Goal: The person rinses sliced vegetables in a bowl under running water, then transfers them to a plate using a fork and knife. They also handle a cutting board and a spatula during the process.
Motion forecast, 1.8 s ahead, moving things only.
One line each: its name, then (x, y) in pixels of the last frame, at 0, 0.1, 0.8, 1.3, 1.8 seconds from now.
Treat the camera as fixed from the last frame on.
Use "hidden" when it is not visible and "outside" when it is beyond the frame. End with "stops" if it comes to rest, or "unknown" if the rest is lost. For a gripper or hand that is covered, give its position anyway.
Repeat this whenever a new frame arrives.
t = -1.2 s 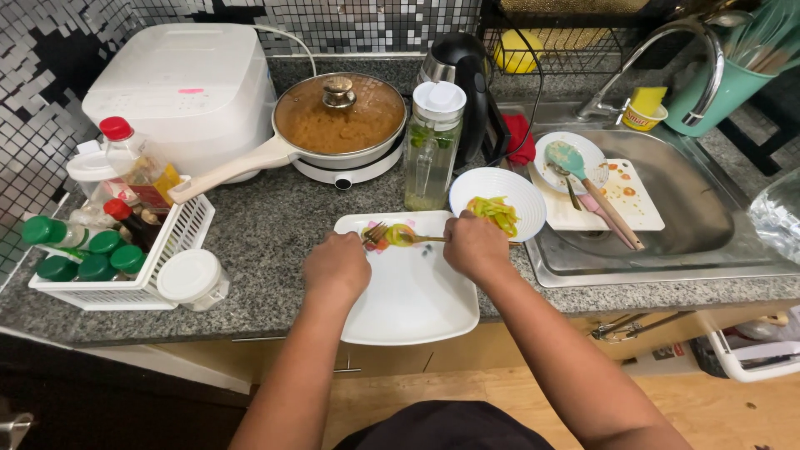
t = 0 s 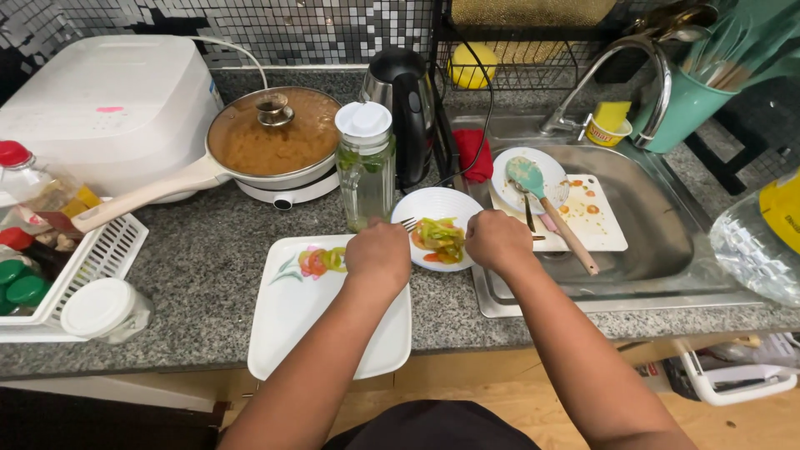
gold table knife: (455, 234) (454, 233) (446, 232) (439, 232) (444, 227)

